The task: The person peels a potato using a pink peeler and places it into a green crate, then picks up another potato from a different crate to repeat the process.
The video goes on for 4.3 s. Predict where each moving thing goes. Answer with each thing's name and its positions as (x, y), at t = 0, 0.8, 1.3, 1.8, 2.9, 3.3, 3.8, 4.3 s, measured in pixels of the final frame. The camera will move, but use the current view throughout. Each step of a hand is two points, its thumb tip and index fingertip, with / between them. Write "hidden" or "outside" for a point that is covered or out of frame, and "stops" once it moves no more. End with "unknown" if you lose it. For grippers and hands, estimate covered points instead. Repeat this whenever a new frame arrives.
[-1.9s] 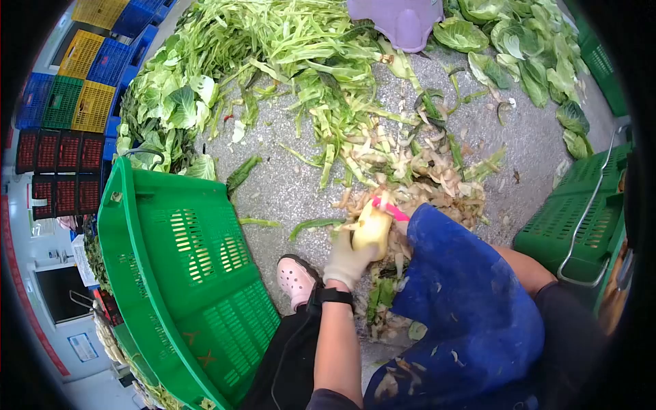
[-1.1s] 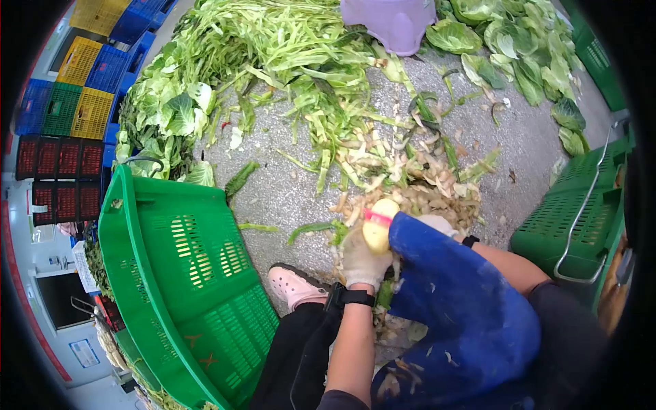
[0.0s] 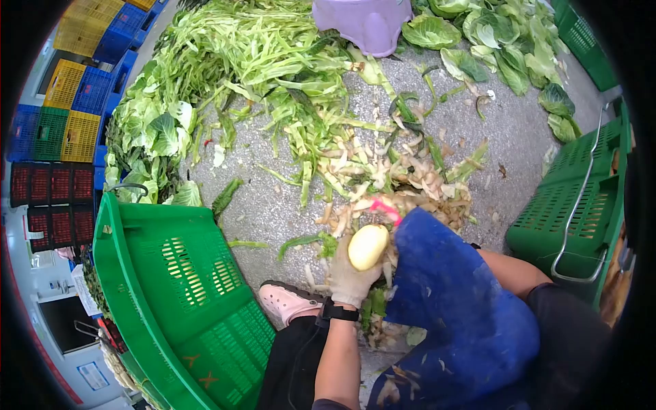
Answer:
pink peeler: (386, 210) (388, 209) (358, 244) (358, 244) (484, 336) (525, 363) hidden (622, 234)
plump peeled potato: (368, 247) (351, 264) (361, 279) (352, 296) outside hidden hidden hidden
left hand: (383, 260)/(355, 234) (346, 273)/(345, 250) (343, 279)/(368, 261) (327, 284)/(368, 272) outside/(113, 384) outside/(150, 381) unknown
right hand: (395, 238)/(400, 232) (401, 245)/(404, 238) (407, 249)/(410, 240) (427, 248)/(430, 239) (328, 407)/(339, 378) (525, 378)/(527, 367) unknown

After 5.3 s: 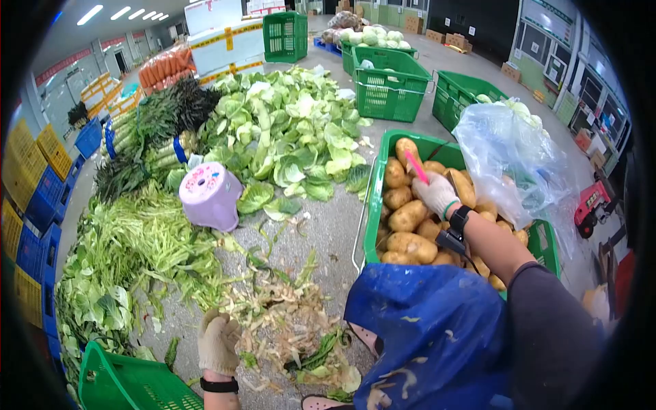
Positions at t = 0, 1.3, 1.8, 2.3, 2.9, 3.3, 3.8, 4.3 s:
pink peeler: (416, 167) (224, 294) (221, 342) (274, 376) (267, 379) (267, 373) (274, 371) (266, 384)
long potato: (460, 189) (267, 323) (264, 378) (267, 389) (272, 393) stops
left hand: (218, 320)/(214, 311) (205, 363)/(222, 338) (247, 383)/(252, 376) (272, 391)/(256, 388) (254, 396)/(268, 388) (253, 395)/(264, 388) (257, 398)/(270, 390) (259, 398)/(271, 390)
right hand: (415, 180)/(418, 186) (240, 318)/(232, 304) (225, 351)/(237, 345) (282, 381)/(283, 374) (277, 383)/(283, 380) (275, 378)/(285, 375) (280, 378)/(291, 374) (275, 387)/(286, 384)

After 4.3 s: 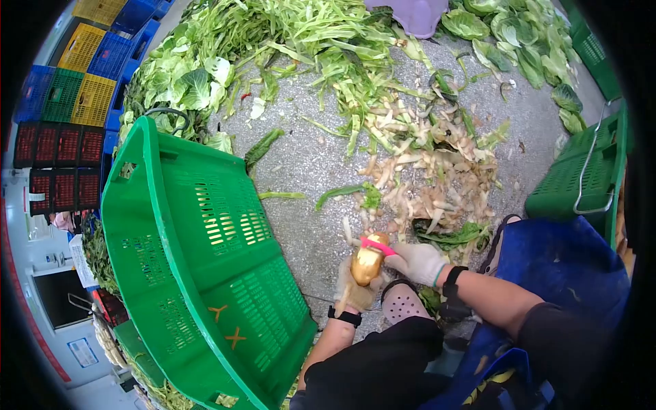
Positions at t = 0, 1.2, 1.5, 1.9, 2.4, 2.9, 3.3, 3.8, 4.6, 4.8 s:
pink peeler: (378, 247) (391, 232) (395, 230) (393, 227) (394, 224) (382, 254) (381, 241) (379, 267) (378, 246) (382, 240)
left hand: (350, 256)/(371, 253) (353, 254)/(378, 254) (364, 263)/(376, 258) (356, 255)/(379, 256) (350, 250)/(378, 250) (349, 256)/(379, 255) (359, 258)/(376, 251) stops
right hand: (390, 258)/(400, 258) (402, 244)/(413, 246) (400, 245)/(410, 245) (400, 242)/(411, 242) (401, 237)/(412, 238) (391, 265)/(400, 260) (391, 252)/(398, 248) (392, 271)/(398, 266) (391, 254)/(402, 253) (392, 251)/(402, 248)

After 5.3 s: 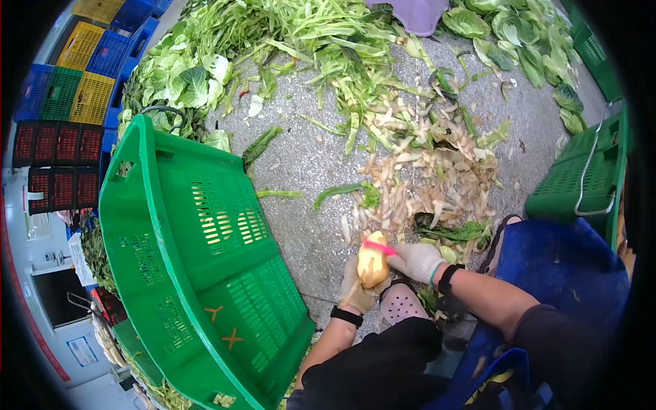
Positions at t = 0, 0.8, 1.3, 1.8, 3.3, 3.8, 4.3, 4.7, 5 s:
pink peeler: (380, 248) (378, 275) (375, 265) (386, 240) (373, 271) (392, 236) (380, 251) (393, 233) (392, 238)
left hand: (359, 254)/(373, 250) (355, 255)/(370, 253) (383, 282)/(372, 254) (363, 261)/(371, 254) (357, 249)/(374, 252) (358, 251)/(379, 257) (382, 269)/(380, 252) (362, 263)/(379, 260) (359, 260)/(378, 256)
right hand: (390, 258)/(401, 256) (386, 282)/(397, 276) (386, 272)/(396, 265) (394, 253)/(405, 252) (385, 279)/(395, 275) (398, 249)/(408, 250) (390, 262)/(398, 259) (397, 253)/(407, 253) (398, 253)/(407, 251)

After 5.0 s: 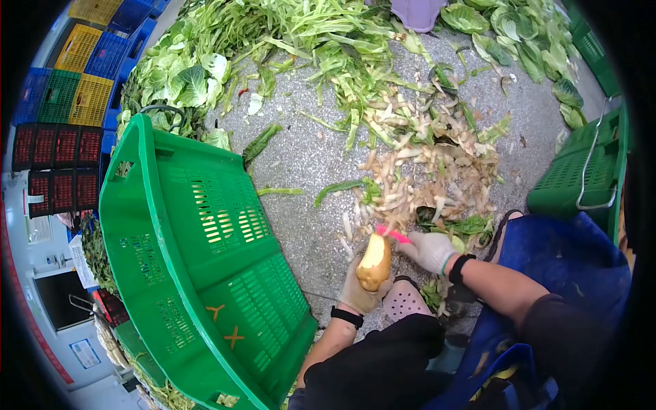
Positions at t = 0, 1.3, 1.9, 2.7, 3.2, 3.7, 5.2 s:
pink peeler: (394, 235) (399, 231) (382, 265) (393, 233) (404, 228) (387, 241) (408, 215)
long potato: (374, 261) (379, 256) (380, 255) (376, 259) (388, 263) (378, 254) (384, 251)
left hand: (361, 257)/(380, 253) (360, 251)/(374, 248) (360, 245)/(380, 245) (356, 250)/(370, 245) (391, 276)/(382, 253) (386, 258)/(372, 240) (392, 261)/(378, 234)
right hand: (400, 250)/(409, 247) (404, 246)/(413, 249) (394, 273)/(405, 266) (402, 248)/(413, 248) (406, 247)/(411, 252) (397, 251)/(400, 252) (407, 233)/(412, 238)

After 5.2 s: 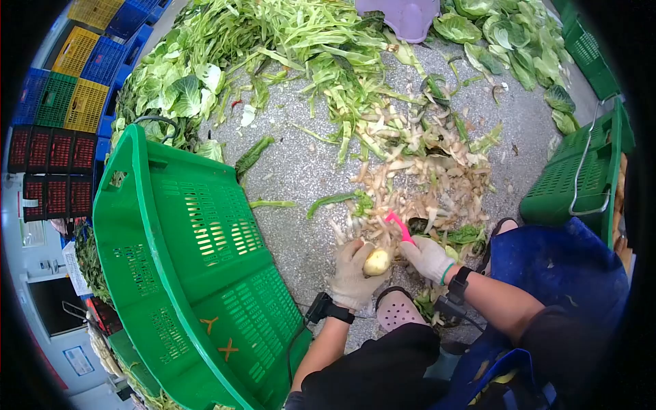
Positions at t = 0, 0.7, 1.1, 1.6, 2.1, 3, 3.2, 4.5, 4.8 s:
pink peeler: (400, 227) (395, 242) (380, 251) (374, 259) (381, 243) (378, 247) (370, 254) (379, 250) (386, 239)
long potato: (376, 262) (366, 267) (366, 271) (363, 266) stops
left hand: (385, 272)/(371, 247) (352, 270)/(357, 259) (356, 278)/(360, 266) (352, 270)/(364, 265) (368, 278)/(364, 264) (345, 260)/(362, 257) (348, 261)/(361, 255) (338, 266)/(343, 262) (338, 264)/(340, 260)
right hand: (400, 245)/(405, 250) (400, 259)/(406, 259) (390, 263)/(398, 264) (384, 273)/(394, 269) (388, 255)/(392, 251) (385, 260)/(393, 257) (379, 266)/(389, 262) (384, 262)/(391, 258) (392, 253)/(401, 255)

